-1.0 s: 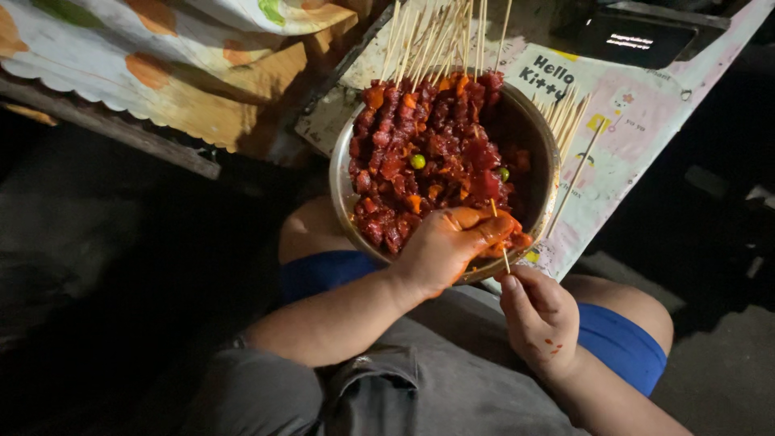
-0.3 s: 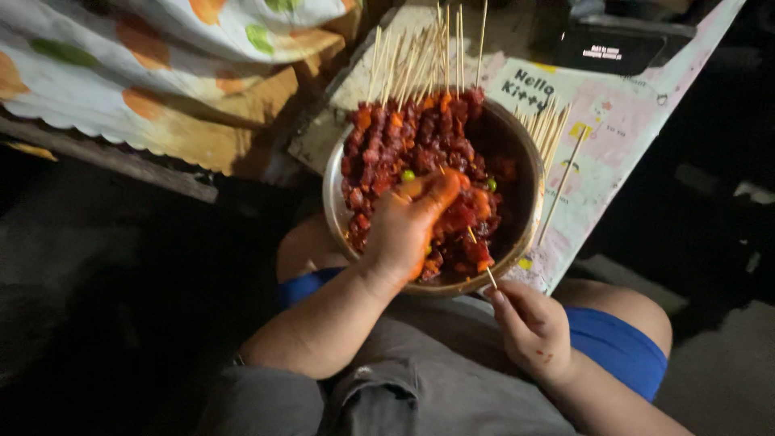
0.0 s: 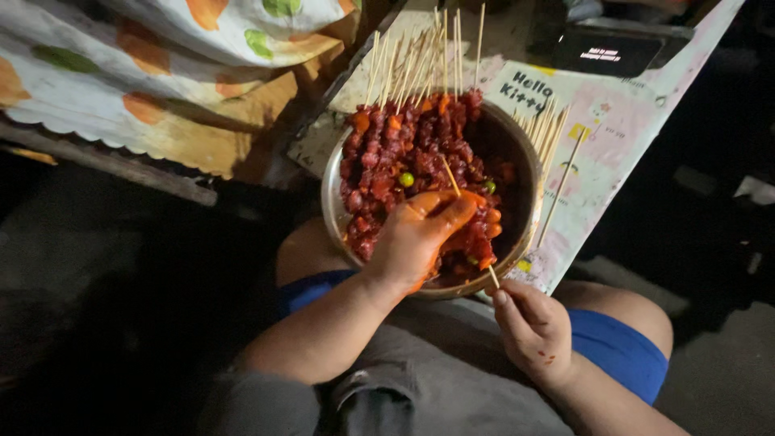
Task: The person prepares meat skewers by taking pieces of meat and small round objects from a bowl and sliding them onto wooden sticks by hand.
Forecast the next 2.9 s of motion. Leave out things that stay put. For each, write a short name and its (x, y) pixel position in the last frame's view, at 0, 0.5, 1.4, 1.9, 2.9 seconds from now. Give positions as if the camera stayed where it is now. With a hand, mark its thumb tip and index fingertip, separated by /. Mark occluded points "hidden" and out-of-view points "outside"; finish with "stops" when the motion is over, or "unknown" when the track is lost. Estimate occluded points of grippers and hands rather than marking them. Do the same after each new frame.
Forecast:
left hand: (465, 202)/(484, 203) (442, 203)/(449, 180) (420, 226)/(416, 222) (403, 183)/(409, 171) (411, 207)/(415, 200)

